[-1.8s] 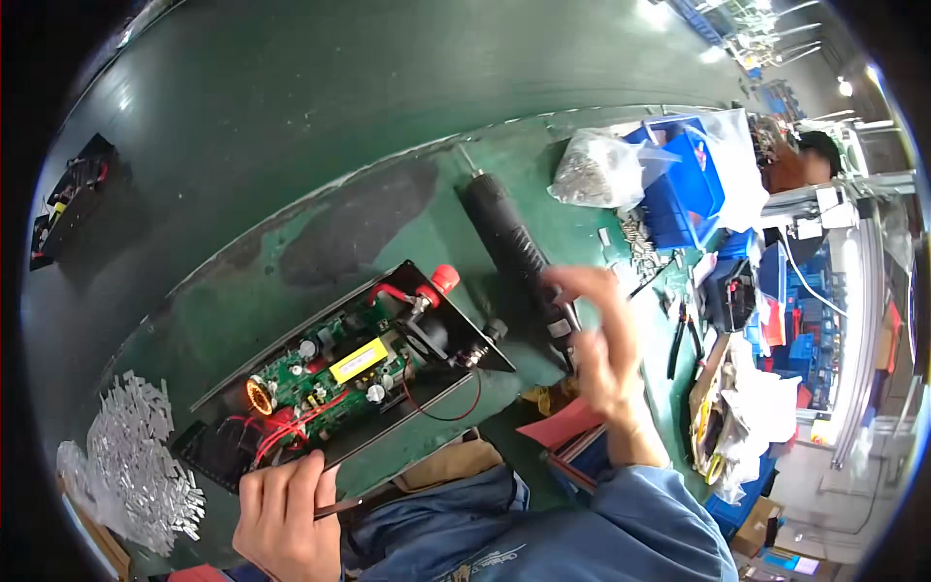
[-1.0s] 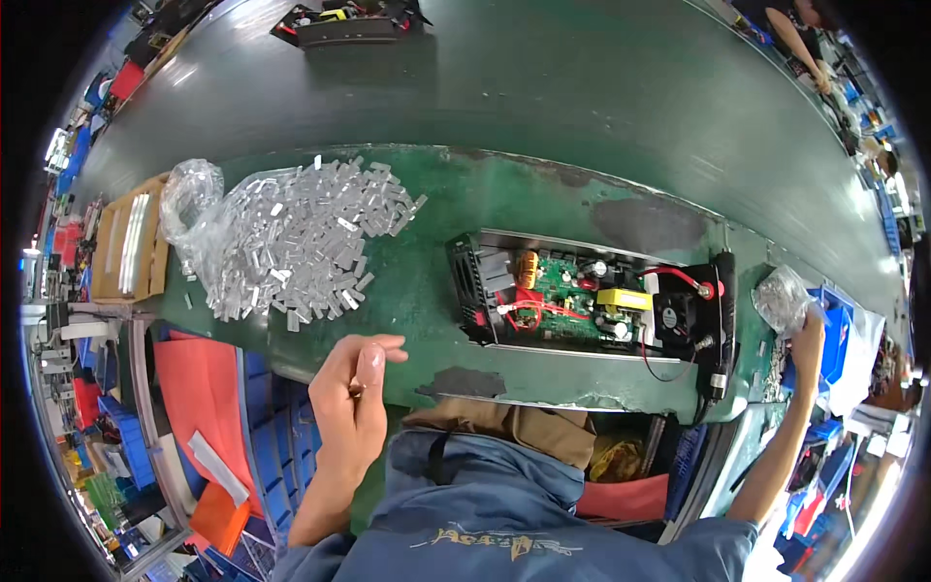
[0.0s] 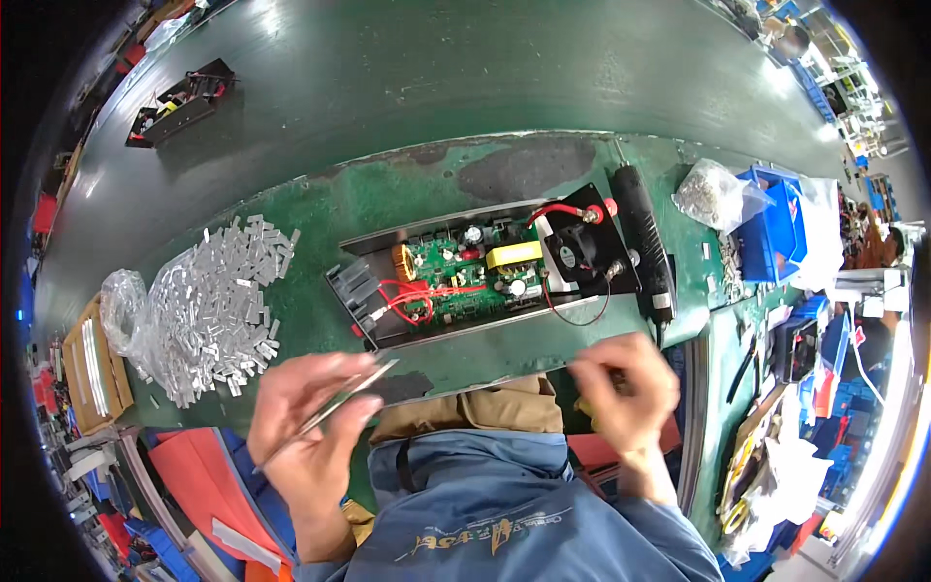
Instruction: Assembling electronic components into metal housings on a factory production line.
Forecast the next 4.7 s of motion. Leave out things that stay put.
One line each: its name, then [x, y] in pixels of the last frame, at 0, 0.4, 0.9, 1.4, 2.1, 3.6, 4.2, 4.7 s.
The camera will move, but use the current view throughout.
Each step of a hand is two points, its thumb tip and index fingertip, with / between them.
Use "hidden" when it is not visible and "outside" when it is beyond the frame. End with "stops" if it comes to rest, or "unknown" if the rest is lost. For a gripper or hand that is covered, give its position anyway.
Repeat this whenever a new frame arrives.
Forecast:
black electric screwdriver: [642, 237] [642, 237] [642, 237] [642, 237] [640, 250] [533, 410] [543, 412] [547, 412]
metal tweezers: [329, 412] [414, 372] [428, 374] [421, 359] [482, 349] [457, 339] [475, 339] [474, 339]
left hand: [344, 401]/[325, 360] [436, 377]/[429, 350] [451, 381]/[446, 356] [444, 358]/[442, 343] [495, 333]/[500, 314] [481, 326]/[485, 307] [491, 333]/[501, 308] [492, 333]/[499, 308]
right hand: [591, 355]/[597, 351] [511, 377]/[508, 366] [512, 376]/[507, 365] [563, 360]/[567, 333] [639, 333]/[677, 289] [560, 450]/[531, 435] [580, 430]/[519, 446] [582, 443]/[515, 454]

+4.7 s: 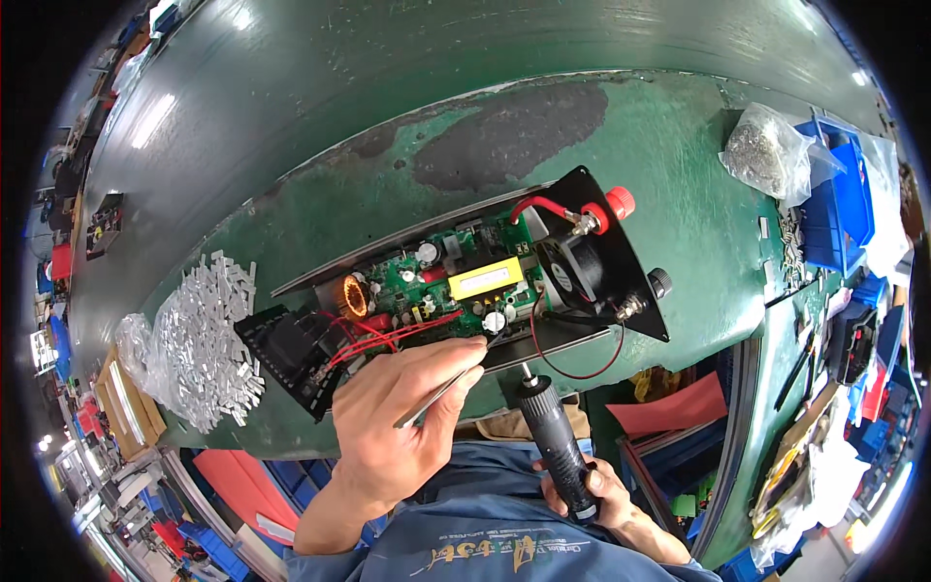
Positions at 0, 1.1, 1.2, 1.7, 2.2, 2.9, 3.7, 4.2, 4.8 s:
black electric screwdriver: [554, 441] [556, 449] [556, 450] [553, 448] [553, 449] [553, 449] [587, 443] [587, 445] [604, 439]
metal tweezers: [441, 388] [445, 407] [443, 405] [445, 401] [437, 402] [444, 399] [443, 389] [435, 391] [432, 397]
left hand: [468, 373]/[470, 348] [474, 387]/[470, 351] [474, 387]/[469, 350] [470, 379]/[469, 353] [465, 381]/[462, 347] [467, 381]/[472, 344] [471, 374]/[459, 346] [462, 376]/[464, 340] [450, 386]/[451, 355]
right hand: [597, 471]/[529, 467] [607, 464]/[542, 468] [606, 463]/[542, 468] [604, 457]/[536, 463] [605, 455]/[535, 464] [604, 458]/[534, 466] [569, 495]/[573, 466] [569, 492]/[577, 463] [583, 490]/[584, 463]

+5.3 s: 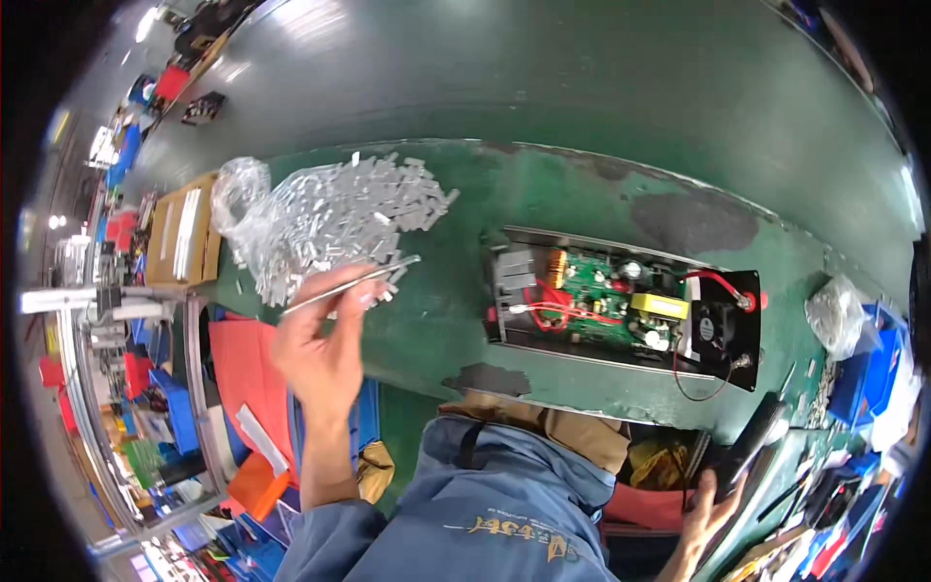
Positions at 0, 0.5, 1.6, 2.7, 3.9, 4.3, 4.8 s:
black electric screwdriver: [749, 441] [771, 321] [771, 321] [771, 321] [600, 466] [603, 460] [606, 457]
metal tweezers: [352, 284] [376, 269] [378, 284] [550, 345] [605, 372] [606, 371] [603, 378]
small metal clamp strip: hidden hidden [510, 282] [640, 377] hidden hidden hidden
left hand: [359, 287]/[360, 271] [383, 276]/[383, 265] [362, 293]/[370, 267] [558, 358]/[561, 332] [615, 361]/[631, 349] stops
right hand: [705, 475]/[732, 459] [830, 333]/[832, 315] [528, 278]/[518, 265] [664, 396]/[667, 382] [562, 509]/[589, 488] [567, 503]/[599, 476] [633, 501]/[582, 485]

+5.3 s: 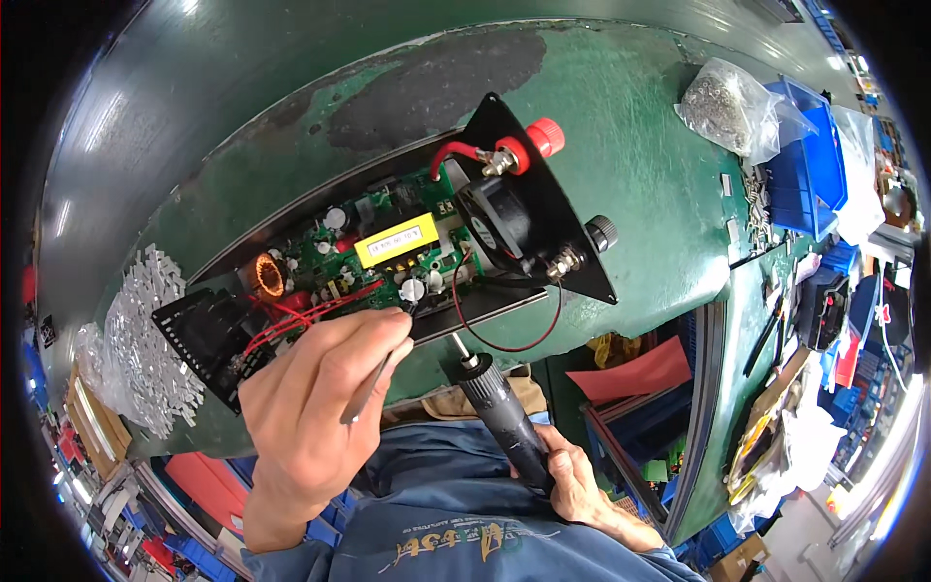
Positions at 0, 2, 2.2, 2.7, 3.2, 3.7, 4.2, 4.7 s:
black electric screwdriver: [503, 418] [506, 413] [506, 413] [508, 412] [508, 415] [503, 421] [594, 389] [656, 219]
metal tweezers: [374, 378] [368, 385] [414, 373] [435, 391] [431, 388] [433, 408] [387, 148] [389, 92]
open black inverter housing with circuit board: [378, 256] [378, 256] [378, 256] [382, 257] [383, 258] [383, 263] [387, 267] [460, 199]
left hand: [390, 348]/[390, 319] [392, 356]/[391, 329] [381, 366]/[384, 328] [392, 358]/[408, 317] [397, 359]/[411, 319] [393, 364]/[409, 323] [369, 165]/[344, 163] [376, 121]/[347, 187]
right hand: [559, 457]/[509, 435] [520, 469]/[504, 438] [507, 480]/[504, 442] [510, 473]/[501, 439] [559, 449]/[498, 432] [545, 448]/[490, 443] [624, 423]/[562, 398] [695, 317]/[719, 274]

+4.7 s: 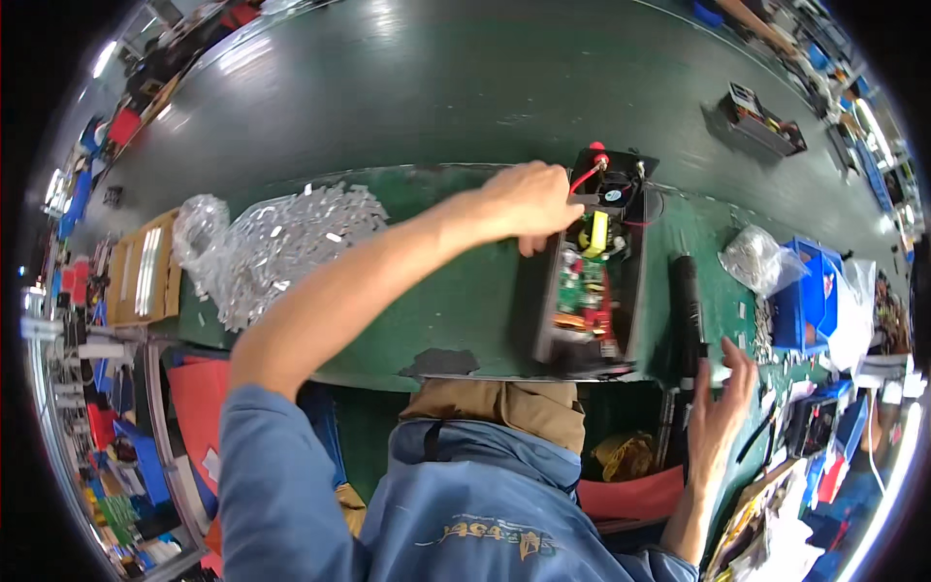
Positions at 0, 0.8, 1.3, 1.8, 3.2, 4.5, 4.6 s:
black electric screwdriver: [688, 317] [688, 317] [688, 317] [688, 317] [688, 317] [506, 420] [508, 416]
metal tweezers: [582, 199] [481, 377] [399, 384] [368, 345] [465, 283] [477, 289] [480, 289]
open black inverter housing with circuit board: [594, 269] [536, 271] stops
left hand: [570, 211]/[537, 237] [474, 344]/[505, 370] [414, 374]/[428, 372] [385, 357]/[375, 331] [477, 290]/[472, 272] [482, 293]/[493, 283] [487, 295]/[493, 287]
right hand: [704, 370]/[721, 346] [564, 283]/[554, 266] [391, 258]/[384, 253] [386, 250]/[379, 251] [541, 322]/[560, 309] [528, 460]/[525, 437] [534, 455]/[526, 431]

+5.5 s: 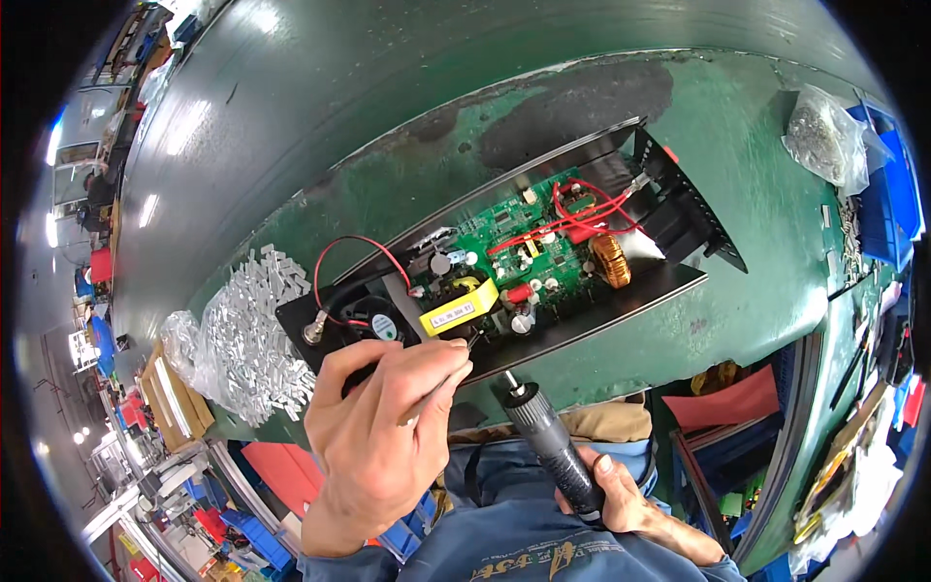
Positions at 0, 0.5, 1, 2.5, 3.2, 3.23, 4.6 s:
metal tweezers: [432, 390] [429, 392] [433, 395] [431, 414] [416, 390] [410, 394] hidden
left hand: [451, 367]/[449, 355] [452, 370]/[444, 357] [456, 373]/[453, 370] [440, 390]/[439, 368] [439, 376]/[451, 359] [439, 376]/[451, 359] [341, 10]/outside

